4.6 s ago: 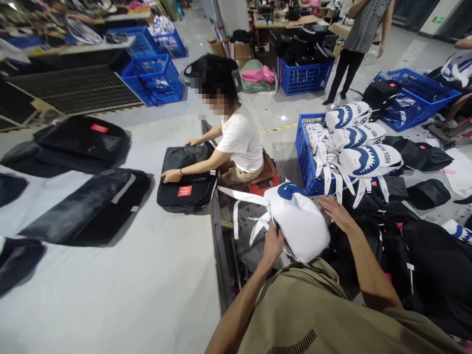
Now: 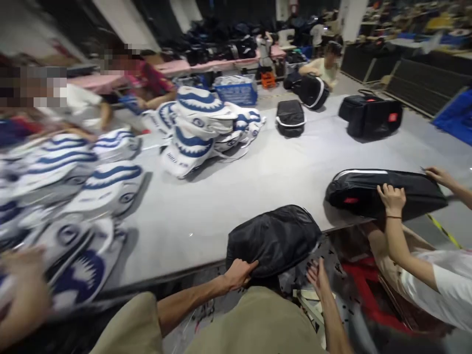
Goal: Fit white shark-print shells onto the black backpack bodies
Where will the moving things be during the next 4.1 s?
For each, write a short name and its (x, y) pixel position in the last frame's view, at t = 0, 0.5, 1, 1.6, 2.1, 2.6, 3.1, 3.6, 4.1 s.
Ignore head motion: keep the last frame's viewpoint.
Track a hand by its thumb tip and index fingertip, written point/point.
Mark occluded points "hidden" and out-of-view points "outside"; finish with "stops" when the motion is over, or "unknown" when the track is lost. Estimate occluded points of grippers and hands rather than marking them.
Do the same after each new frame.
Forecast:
shark-print backpack with black lining: (273, 241) (290, 233) (266, 215) (261, 216) (262, 217) (258, 228) (269, 221) (267, 222) (302, 306)
left hand: (245, 276)/(256, 264) (252, 277)/(259, 250) (248, 238)/(253, 221) (243, 248)/(249, 227) (246, 237)/(248, 221) (237, 192)/(237, 193) (235, 236)/(237, 232) (255, 232)/(263, 232) (277, 303)/(287, 310)
right hand: (315, 252)/(317, 263) (321, 233)/(325, 228) (274, 214)/(290, 209) (268, 215)/(283, 210) (267, 219)/(281, 215) (257, 237)/(279, 229) (283, 218)/(294, 202) (269, 224)/(271, 204) outside

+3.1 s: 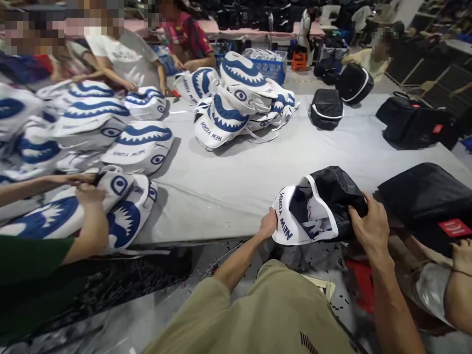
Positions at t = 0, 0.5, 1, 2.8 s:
shark-print backpack with black lining: (319, 206) (317, 207) (350, 288) outside
left hand: (274, 214)/(272, 211) (296, 214)/(302, 216) (316, 281)/(323, 289) outside
right hand: (351, 206)/(361, 193) (329, 209)/(337, 191) (408, 349)/(410, 335) outside

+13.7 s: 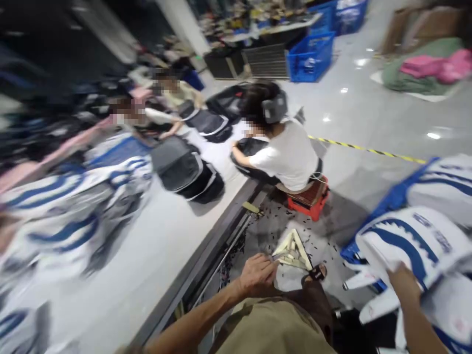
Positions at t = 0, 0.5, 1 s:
shark-print backpack with black lining: (413, 248) (384, 224) (384, 221)
left hand: (274, 267)/(279, 267) (269, 254)/(278, 255) (271, 251)/(276, 251)
right hand: (387, 264)/(387, 258) (385, 257)/(381, 246) (375, 249)/(382, 237)

